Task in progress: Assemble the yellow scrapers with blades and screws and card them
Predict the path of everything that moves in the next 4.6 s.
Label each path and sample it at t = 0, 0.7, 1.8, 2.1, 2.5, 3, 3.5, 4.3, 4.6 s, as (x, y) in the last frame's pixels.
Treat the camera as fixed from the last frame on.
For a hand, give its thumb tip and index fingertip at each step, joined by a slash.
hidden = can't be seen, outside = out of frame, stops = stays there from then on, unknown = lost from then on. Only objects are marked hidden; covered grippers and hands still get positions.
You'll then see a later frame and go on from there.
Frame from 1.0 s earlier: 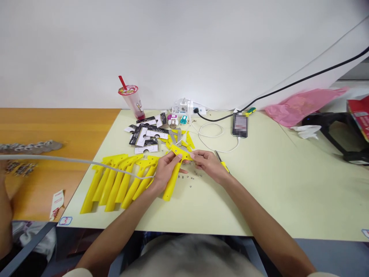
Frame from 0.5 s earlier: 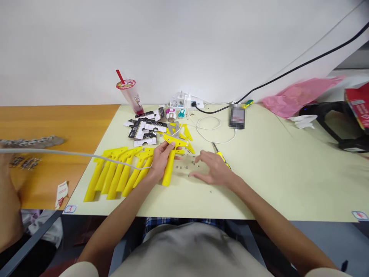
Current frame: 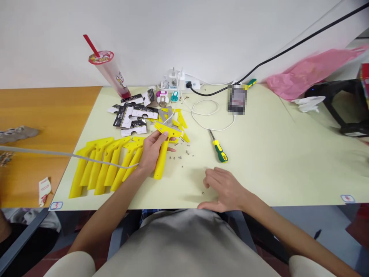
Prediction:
yellow scraper with blade: (164, 148) (166, 151) (166, 152) (163, 149) (165, 133) (177, 120) (164, 138) (166, 141) (168, 142)
left hand: (171, 133)/(171, 133) (173, 135)/(175, 134) (172, 134)/(176, 135) (171, 131)/(169, 130) (173, 136)/(159, 112) (172, 135)/(184, 117) (168, 127)/(160, 123) (168, 132)/(165, 124) (171, 132)/(167, 128)
right hand: (197, 200)/(207, 185) (195, 187)/(199, 189) (172, 138)/(181, 136) (169, 132)/(177, 137) (167, 121)/(179, 126) (178, 118)/(186, 122) (190, 103)/(186, 99) (190, 93)/(189, 102) (184, 102)/(185, 114)

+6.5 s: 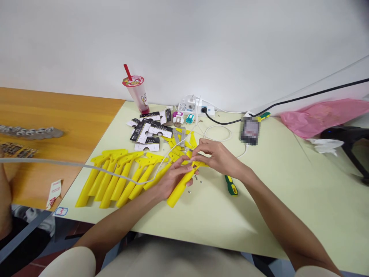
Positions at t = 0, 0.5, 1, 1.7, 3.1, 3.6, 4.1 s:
left hand: (195, 167)/(191, 161) (194, 167)/(190, 160) (195, 168)/(191, 161) (195, 170)/(191, 162) (194, 167)/(190, 160) (189, 164)/(186, 157) (188, 163)/(186, 155)
right hand: (191, 156)/(193, 160) (191, 157)/(195, 160) (194, 157)/(196, 160) (192, 160)/(200, 154) (200, 145)/(198, 141) (209, 137)/(210, 138) (206, 146)/(202, 148)

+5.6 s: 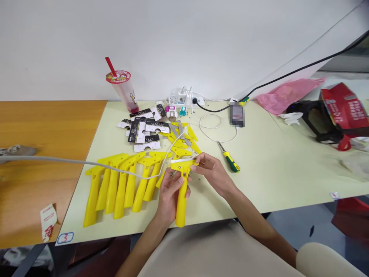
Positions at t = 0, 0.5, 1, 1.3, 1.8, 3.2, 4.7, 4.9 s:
green and yellow screwdriver: (229, 158) (229, 158) (235, 158) (257, 150) (204, 153) (201, 163) stops
right hand: (192, 168)/(198, 164) (207, 161)/(208, 150) (238, 162)/(240, 158) (257, 151)/(261, 139) (208, 155)/(210, 141) (196, 172)/(206, 155) (200, 168)/(203, 147) (202, 168)/(198, 149)

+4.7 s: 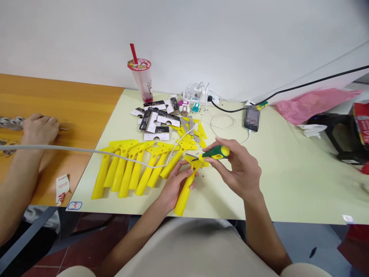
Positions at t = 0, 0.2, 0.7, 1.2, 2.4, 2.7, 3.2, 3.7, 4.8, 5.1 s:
yellow scraper with blade: (189, 181) (189, 180) (189, 180) (190, 182) (197, 154) (197, 157) stops
green and yellow screwdriver: (212, 152) (212, 154) (211, 154) (214, 154) (216, 117) (213, 124) stops
left hand: (195, 170)/(190, 163) (196, 169)/(190, 162) (195, 170)/(188, 163) (197, 171)/(190, 165) (202, 144)/(192, 139) (202, 146)/(194, 141) (202, 148)/(195, 144) (199, 146)/(191, 140) stops
right hand: (208, 162)/(215, 140) (210, 162)/(210, 142) (210, 164)/(209, 143) (205, 160)/(210, 142) (211, 125)/(204, 115) (208, 128)/(203, 122) (209, 129)/(204, 123) (212, 128)/(204, 119) (208, 132)/(206, 120) (209, 131)/(206, 121)

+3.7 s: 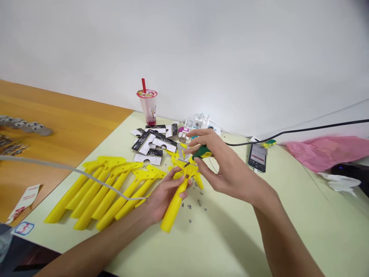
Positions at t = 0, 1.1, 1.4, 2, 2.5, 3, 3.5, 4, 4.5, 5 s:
green and yellow screwdriver: (199, 153) (200, 155) (201, 155) (197, 157) (196, 156) (198, 157) (223, 148) (215, 150) (209, 152) (211, 161)
right hand: (197, 160)/(186, 148) (191, 164)/(191, 150) (193, 163)/(191, 150) (195, 164)/(183, 151) (194, 164)/(185, 152) (192, 167)/(191, 154) (214, 157)/(214, 145) (206, 158)/(206, 146) (198, 163)/(205, 147) (207, 170)/(199, 156)

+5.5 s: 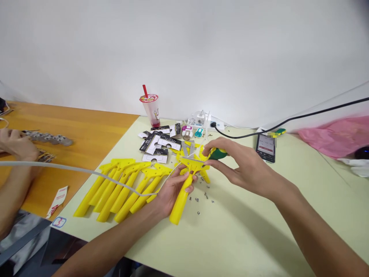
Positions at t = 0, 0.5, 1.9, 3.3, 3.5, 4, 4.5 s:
right hand: (210, 162)/(203, 150) (211, 163)/(202, 143) (213, 161)/(208, 146) (211, 165)/(206, 149) (211, 166)/(203, 144) (211, 165)/(204, 143) (209, 169)/(206, 149)

